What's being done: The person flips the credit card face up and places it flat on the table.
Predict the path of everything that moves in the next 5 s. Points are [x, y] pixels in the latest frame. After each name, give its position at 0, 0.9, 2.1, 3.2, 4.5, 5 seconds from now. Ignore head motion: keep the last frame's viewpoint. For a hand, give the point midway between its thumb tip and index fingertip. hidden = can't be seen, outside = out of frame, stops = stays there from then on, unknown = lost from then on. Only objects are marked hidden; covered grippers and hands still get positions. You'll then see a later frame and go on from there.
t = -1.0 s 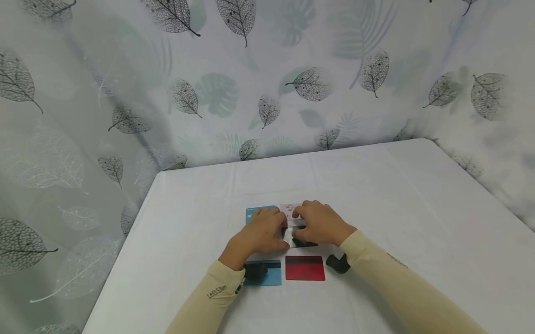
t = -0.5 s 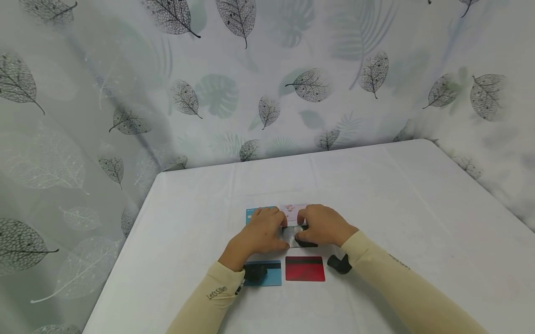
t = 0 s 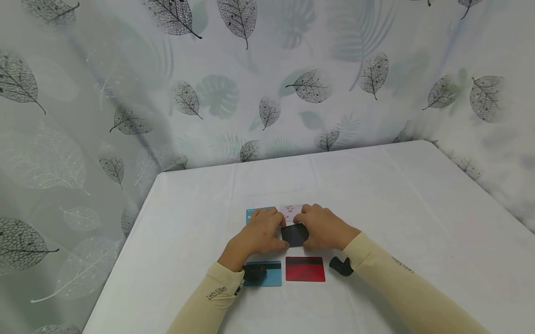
black VIP card: [297, 235] [294, 231] [291, 219] [290, 221] [294, 225] [295, 227]
left hand: [287, 237] [290, 234] [290, 222] [293, 223] [291, 229] [293, 230]
right hand: [303, 235] [300, 234] [293, 226] [290, 222] [300, 227] [303, 230]

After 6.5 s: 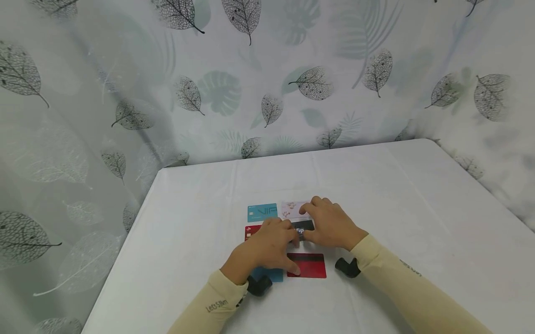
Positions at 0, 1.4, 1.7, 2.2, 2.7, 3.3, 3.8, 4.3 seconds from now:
red VIP card: [306, 265] [307, 266] [306, 260] [301, 252] [301, 251] [303, 246] [305, 241] [305, 240]
left hand: [301, 261] [303, 269] [301, 262] [299, 255] [301, 250] stops
right hand: [306, 225] [307, 228] [308, 235] [305, 255] [305, 258] [308, 255] [305, 249] [304, 243]

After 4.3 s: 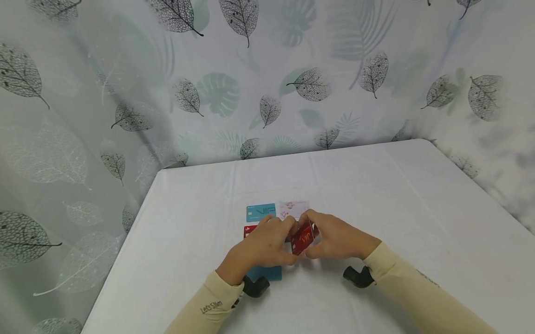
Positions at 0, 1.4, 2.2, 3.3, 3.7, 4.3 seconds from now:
red VIP card: [303, 238] [302, 255] [308, 260] [292, 270] stops
left hand: [299, 246] [298, 255] [300, 260] [276, 270] [275, 267] [279, 260]
right hand: [302, 242] [310, 255] [314, 258] [303, 256] [295, 256] [289, 257]

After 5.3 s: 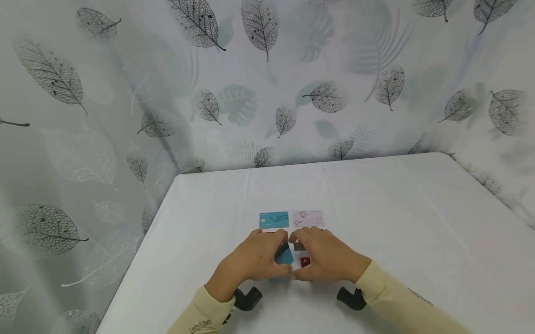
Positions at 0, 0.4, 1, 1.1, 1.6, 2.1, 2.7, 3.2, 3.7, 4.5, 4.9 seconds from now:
blue VIP card: [283, 255] [283, 260] [282, 264] [283, 264] [285, 267] [281, 262] [284, 259] [278, 255] [281, 257] [284, 261] [282, 263]
left hand: [292, 256] [292, 260] [284, 266] [281, 267] [281, 270] [285, 264] [289, 260] [285, 258] [288, 260] [283, 264] [279, 265]
right hand: [293, 260] [290, 262] [297, 265] [297, 265] [293, 270] [288, 270] [288, 268] [286, 257] [287, 257] [294, 262] [294, 264]

